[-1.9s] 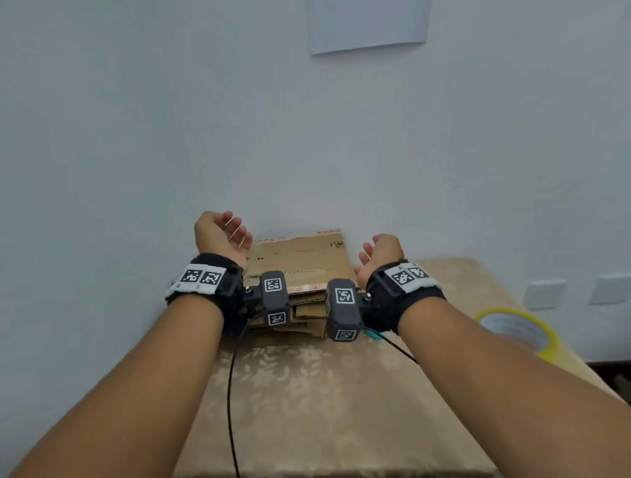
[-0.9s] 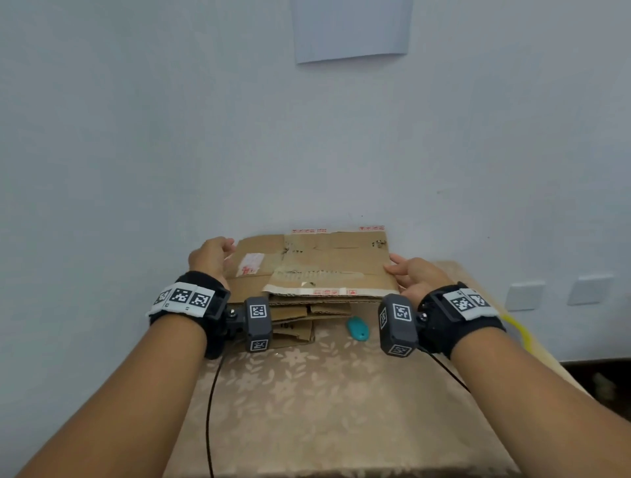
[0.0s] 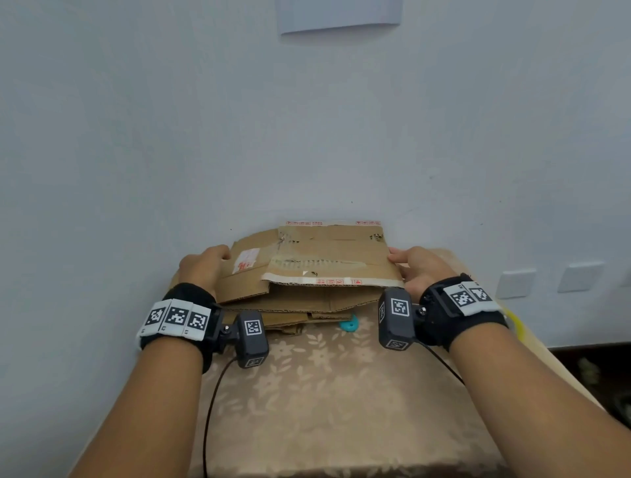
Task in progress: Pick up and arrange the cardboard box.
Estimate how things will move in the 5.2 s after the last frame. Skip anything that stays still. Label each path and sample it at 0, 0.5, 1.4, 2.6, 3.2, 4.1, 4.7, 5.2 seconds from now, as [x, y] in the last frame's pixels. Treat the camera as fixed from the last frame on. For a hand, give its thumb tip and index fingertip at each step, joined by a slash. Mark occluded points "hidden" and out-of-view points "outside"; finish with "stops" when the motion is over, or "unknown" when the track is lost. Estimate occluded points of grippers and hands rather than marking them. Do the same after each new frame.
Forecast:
small cardboard box with red-printed tape: [311, 264] [303, 247] [309, 243] [301, 240] [304, 233] [308, 229] [331, 232] [302, 236]
left hand: [229, 254]/[225, 264] [240, 210]/[244, 238] [258, 205]/[257, 219] [255, 236]/[244, 214] [256, 254]/[240, 231] [245, 202]/[248, 229] [285, 234]/[290, 237] [250, 232]/[258, 234]
right hand: [389, 266]/[381, 252] [366, 227]/[355, 228] [352, 203]/[355, 211] [335, 240]/[358, 212] [344, 240]/[361, 232] [360, 222]/[361, 223] [381, 221]/[386, 241] [344, 228]/[342, 247]

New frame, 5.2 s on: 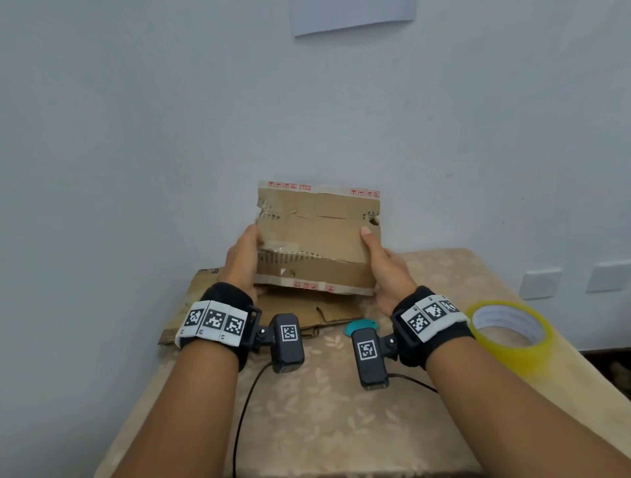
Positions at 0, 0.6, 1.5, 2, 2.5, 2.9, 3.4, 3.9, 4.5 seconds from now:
small cardboard box with red-printed tape: [317, 238] [347, 218] [373, 245] [374, 244] [360, 250] [365, 250] [388, 250] [373, 250] [377, 249]
stack of flattened cardboard boxes: [268, 309] [268, 309] [268, 309] [268, 309] [268, 309] [256, 300] [262, 295] [248, 297] [231, 294]
left hand: [267, 234]/[274, 236] [292, 222]/[301, 225] [311, 237]/[326, 236] [325, 246]/[332, 244] [298, 239]/[294, 252] [295, 238]/[301, 252] [317, 233]/[325, 249] [303, 233]/[304, 250] [297, 220]/[303, 240]
right hand: [360, 228]/[358, 247] [393, 219]/[388, 226] [446, 203]/[420, 239] [429, 206]/[418, 230] [410, 210]/[420, 224] [419, 211]/[431, 233] [441, 211]/[457, 233] [429, 214]/[443, 235] [419, 219]/[441, 235]

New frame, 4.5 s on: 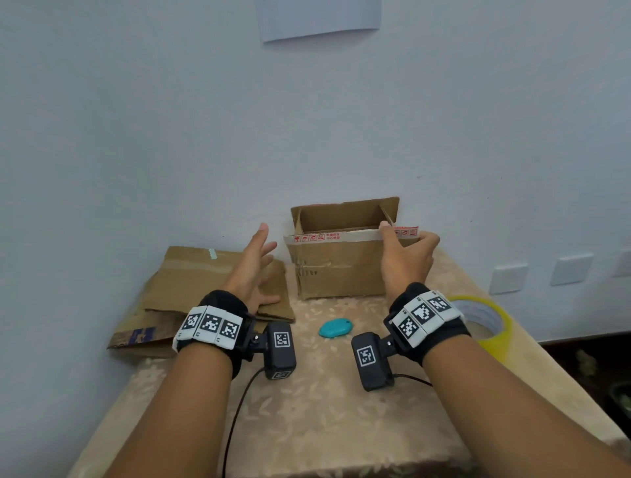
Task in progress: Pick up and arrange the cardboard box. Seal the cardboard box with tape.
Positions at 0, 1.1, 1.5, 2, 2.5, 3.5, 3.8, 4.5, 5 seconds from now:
small cardboard box with red-printed tape: [345, 250] [339, 254] [342, 254] [346, 249] [346, 249] [346, 249] [352, 251] [337, 252] [332, 250]
yellow tape roll: [478, 325] [478, 325] [478, 325] [478, 325] [478, 325] [411, 315] [390, 292] [378, 278] [368, 264]
left hand: [268, 224]/[277, 243] [333, 299]/[329, 295] [343, 328]/[342, 313] [369, 302]/[362, 294] [415, 295]/[415, 291] [379, 254]/[381, 261] [336, 223]/[340, 219] [327, 247]/[302, 219] [338, 232]/[293, 202]
right hand: [387, 220]/[409, 235] [397, 226]/[399, 217] [406, 231]/[409, 222] [422, 248]/[420, 248] [423, 262]/[419, 266] [391, 274]/[383, 252] [372, 255]/[377, 224] [369, 239]/[383, 197] [364, 236]/[370, 201]

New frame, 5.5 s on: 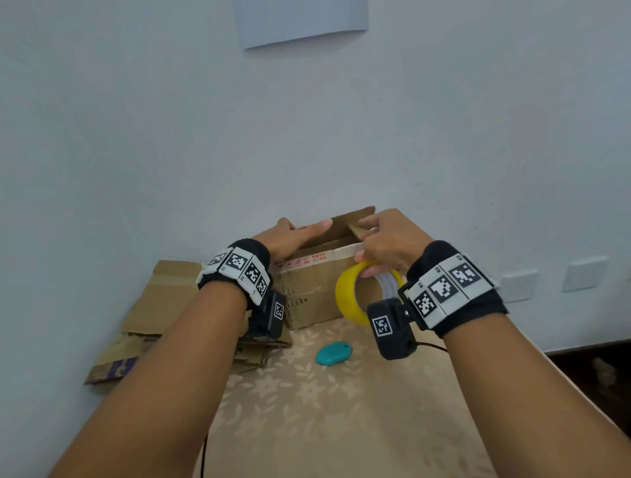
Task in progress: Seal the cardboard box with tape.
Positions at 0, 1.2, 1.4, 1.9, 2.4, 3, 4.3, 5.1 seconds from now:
small cardboard box with red-printed tape: [323, 271] [327, 276] [326, 281] [323, 280] [330, 292] [332, 294] [332, 288] [332, 288]
yellow tape roll: [368, 293] [366, 311] [364, 311] [348, 294] [324, 263] [340, 254] [300, 254] [304, 261]
left hand: [333, 219]/[297, 233] [340, 260]/[306, 245] [334, 256]/[311, 255] [324, 264]/[301, 241] [321, 278]/[318, 269] [317, 268]/[328, 260] [293, 220]/[295, 231] [305, 213]/[301, 213]
right hand: [356, 257]/[357, 221] [354, 269]/[344, 231] [352, 269]/[341, 228] [341, 251]/[335, 204] [349, 224]/[356, 192] [356, 232]/[359, 230] [308, 254]/[328, 237] [311, 239]/[310, 216]

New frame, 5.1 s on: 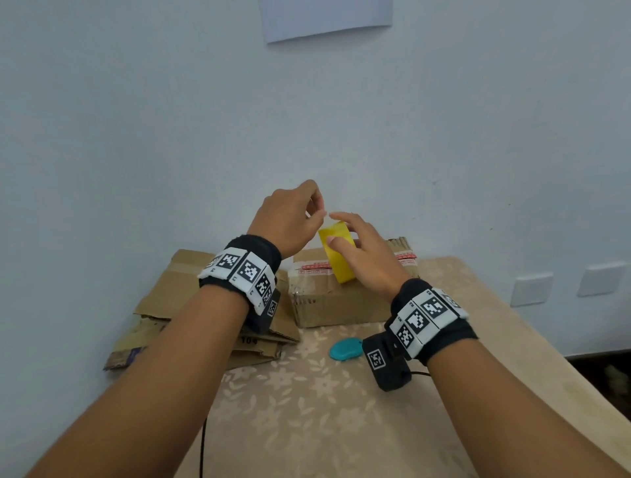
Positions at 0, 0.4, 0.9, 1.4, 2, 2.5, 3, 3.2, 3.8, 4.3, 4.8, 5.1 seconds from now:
left hand: [323, 209]/[319, 208] [330, 212]/[329, 204] [333, 212]/[333, 214] [326, 189]/[328, 192] [328, 178]/[329, 181] [328, 194]/[341, 176] [327, 193]/[325, 151] [328, 190]/[323, 153] [323, 213]/[333, 209] [309, 269]/[311, 283] [339, 335]/[350, 324] [352, 358]/[350, 336]
right hand: [329, 235]/[328, 212] [329, 239]/[340, 221] [333, 235]/[337, 221] [319, 233]/[326, 219] [318, 231]/[328, 243] [316, 241]/[330, 208] [314, 246]/[337, 198] [317, 244]/[329, 216] [323, 239]/[346, 195] [329, 241]/[364, 193] [338, 232]/[371, 189] [337, 235]/[373, 193]

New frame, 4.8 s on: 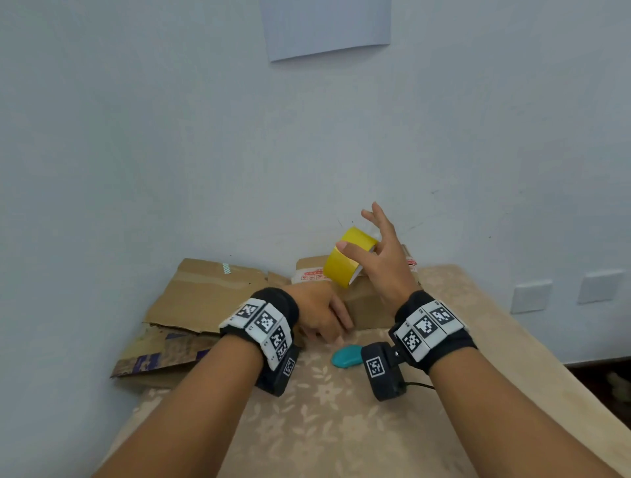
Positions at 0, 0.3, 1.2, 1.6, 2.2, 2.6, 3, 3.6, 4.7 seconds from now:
yellow tape roll: [350, 256] [351, 258] [344, 266] [344, 270] [343, 271] [342, 272] stops
small teal cutter: [347, 356] [348, 357] [301, 241] [321, 234] [310, 227] [312, 220] [314, 233] [319, 240] [304, 272]
left hand: [342, 343]/[352, 332] [354, 365]/[352, 344] [306, 243]/[303, 236] [320, 235]/[323, 223] [312, 219]/[308, 215] [311, 220]/[312, 215] [315, 226]/[324, 237] [321, 229]/[324, 245] [310, 261]/[307, 265]
right hand: [340, 243]/[372, 200] [339, 245]/[373, 204] [330, 253]/[357, 205] [329, 261]/[348, 209] [329, 262]/[349, 210] [326, 267]/[348, 210] [322, 276]/[343, 211] stops

